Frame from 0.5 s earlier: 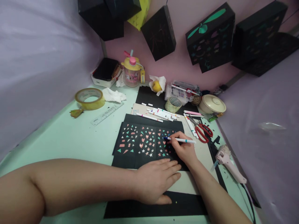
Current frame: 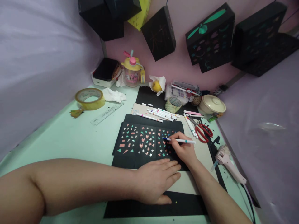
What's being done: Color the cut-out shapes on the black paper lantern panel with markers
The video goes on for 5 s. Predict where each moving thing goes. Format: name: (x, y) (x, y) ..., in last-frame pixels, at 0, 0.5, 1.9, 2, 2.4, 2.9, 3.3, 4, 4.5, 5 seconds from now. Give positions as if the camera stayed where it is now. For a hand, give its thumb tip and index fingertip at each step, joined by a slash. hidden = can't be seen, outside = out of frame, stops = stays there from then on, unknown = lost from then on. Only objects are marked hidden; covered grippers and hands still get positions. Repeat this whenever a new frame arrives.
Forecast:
white marker with blue tip: (180, 141) (181, 140) (181, 141) (181, 141) (180, 140) (195, 139) (187, 138) stops
right hand: (172, 138)/(171, 141) (173, 137)/(171, 140) (172, 139)/(171, 141) (172, 139)/(171, 141) (172, 138)/(171, 140) (184, 135)/(182, 137) (179, 136)/(177, 140) stops

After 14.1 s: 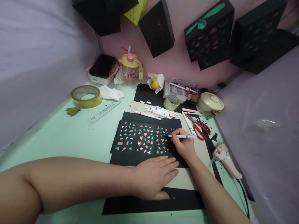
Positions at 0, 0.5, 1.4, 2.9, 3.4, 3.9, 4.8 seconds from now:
white marker with blue tip: (181, 136) (189, 136) (186, 156) stops
left hand: (171, 199)/(180, 171) (171, 198)/(180, 175) (170, 199)/(178, 178) (171, 197)/(178, 174) stops
right hand: (174, 134)/(173, 138) (181, 131)/(178, 133) (177, 152)/(174, 154) stops

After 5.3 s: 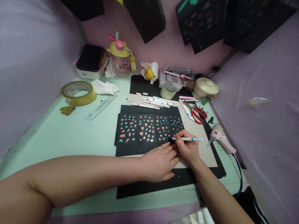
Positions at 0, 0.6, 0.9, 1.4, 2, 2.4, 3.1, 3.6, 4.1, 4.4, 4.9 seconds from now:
white marker with blue tip: (186, 139) (186, 139) (191, 137) (182, 137) stops
right hand: (177, 137)/(175, 140) (178, 136)/(175, 139) (180, 134)/(177, 135) (173, 136)/(171, 137) (171, 135)/(169, 137) (171, 135)/(169, 136) (170, 136)/(168, 137) (171, 135)/(169, 137) stops

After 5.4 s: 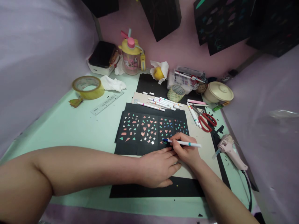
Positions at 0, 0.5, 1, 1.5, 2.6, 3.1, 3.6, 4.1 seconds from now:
white marker with blue tip: (183, 143) (184, 142) (183, 143) (183, 143) (190, 142) (188, 142) (183, 144) (182, 143)
right hand: (174, 140)/(171, 142) (174, 140)/(172, 143) (174, 140)/(172, 142) (174, 140)/(172, 142) (180, 138)/(177, 138) (179, 138)/(177, 138) (174, 141)/(171, 143) (173, 141)/(171, 143)

